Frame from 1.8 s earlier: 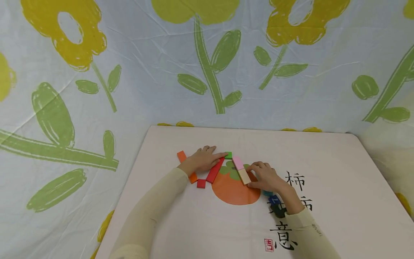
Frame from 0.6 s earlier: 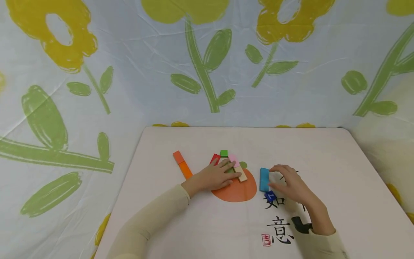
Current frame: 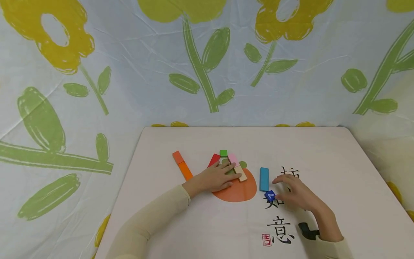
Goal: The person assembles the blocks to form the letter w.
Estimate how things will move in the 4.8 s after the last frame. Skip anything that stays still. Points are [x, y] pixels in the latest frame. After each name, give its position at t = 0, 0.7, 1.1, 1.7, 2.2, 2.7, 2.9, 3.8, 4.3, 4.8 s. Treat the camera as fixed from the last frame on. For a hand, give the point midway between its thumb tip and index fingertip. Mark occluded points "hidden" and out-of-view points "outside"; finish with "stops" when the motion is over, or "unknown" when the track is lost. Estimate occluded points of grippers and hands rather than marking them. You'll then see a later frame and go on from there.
dark blue cube with number 7: [270, 196] [270, 196] [270, 196] [269, 193] [257, 186] [253, 187] [252, 186] stops
right hand: [276, 191] [274, 198] [274, 198] [273, 196] [262, 190] [257, 188] [256, 188] [255, 186] [254, 186] [258, 182]

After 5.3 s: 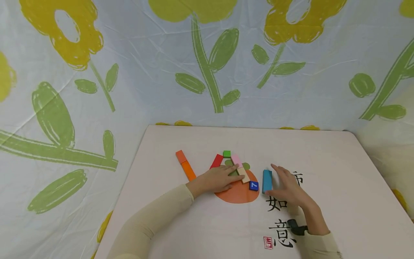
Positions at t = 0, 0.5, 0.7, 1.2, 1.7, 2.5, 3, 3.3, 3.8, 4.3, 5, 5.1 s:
long light blue block: [267, 181] [267, 181] [267, 181] [267, 181] [267, 181] [266, 173] stops
right hand: [269, 179] [270, 181] [270, 182] [270, 184] [270, 183] [270, 175] [269, 175] [268, 175] [267, 175] [269, 174] [279, 173] [281, 174]

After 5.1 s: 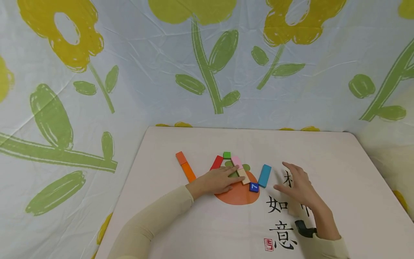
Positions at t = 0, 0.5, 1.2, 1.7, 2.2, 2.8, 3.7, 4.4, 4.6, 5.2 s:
short plain wooden block: [294, 207] [294, 207] [294, 207] [293, 205] [293, 205] [292, 205] [285, 184] [276, 161] [274, 159] [270, 159]
right hand: [281, 175] [293, 185] [294, 201] [294, 206] [295, 208] [295, 209] [287, 186] [279, 162] [276, 159] [273, 159]

